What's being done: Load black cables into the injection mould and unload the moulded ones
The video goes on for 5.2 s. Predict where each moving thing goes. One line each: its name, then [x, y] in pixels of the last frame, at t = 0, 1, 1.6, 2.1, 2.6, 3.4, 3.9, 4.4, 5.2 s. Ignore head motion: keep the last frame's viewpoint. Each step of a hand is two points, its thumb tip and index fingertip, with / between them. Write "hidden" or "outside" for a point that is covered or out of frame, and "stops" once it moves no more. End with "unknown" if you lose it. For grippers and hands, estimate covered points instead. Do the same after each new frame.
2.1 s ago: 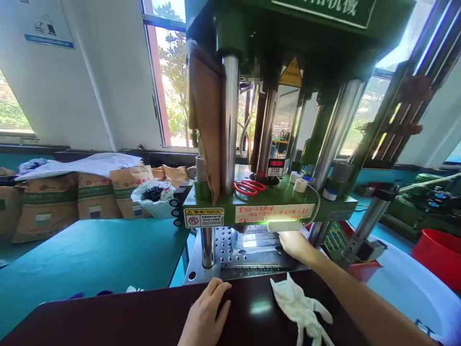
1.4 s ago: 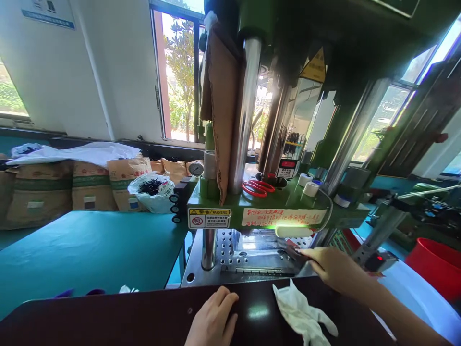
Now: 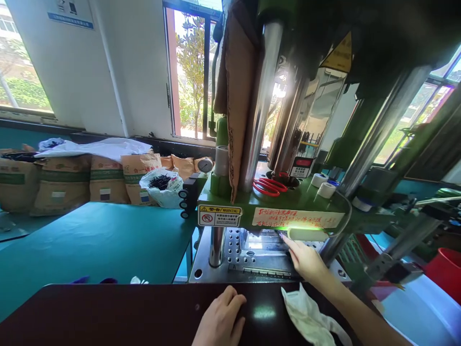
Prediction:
small dark-handled pliers: [283, 237] [273, 234] [273, 233] [268, 231] [267, 232] [277, 226] [280, 221] [289, 222] [275, 226]
left hand: [233, 319]/[246, 305] [234, 321]/[247, 306] [235, 320]/[247, 306] [234, 321]/[246, 306] [237, 314]/[244, 302] [240, 312]/[242, 313] [238, 315]/[240, 320] stops
right hand: [291, 247]/[282, 238] [283, 241]/[276, 232] [277, 234]/[270, 228] [272, 234]/[266, 234] [272, 235]/[278, 240] [283, 231]/[287, 237] [292, 230]/[294, 236] [302, 233]/[305, 239] [285, 235]/[291, 241]

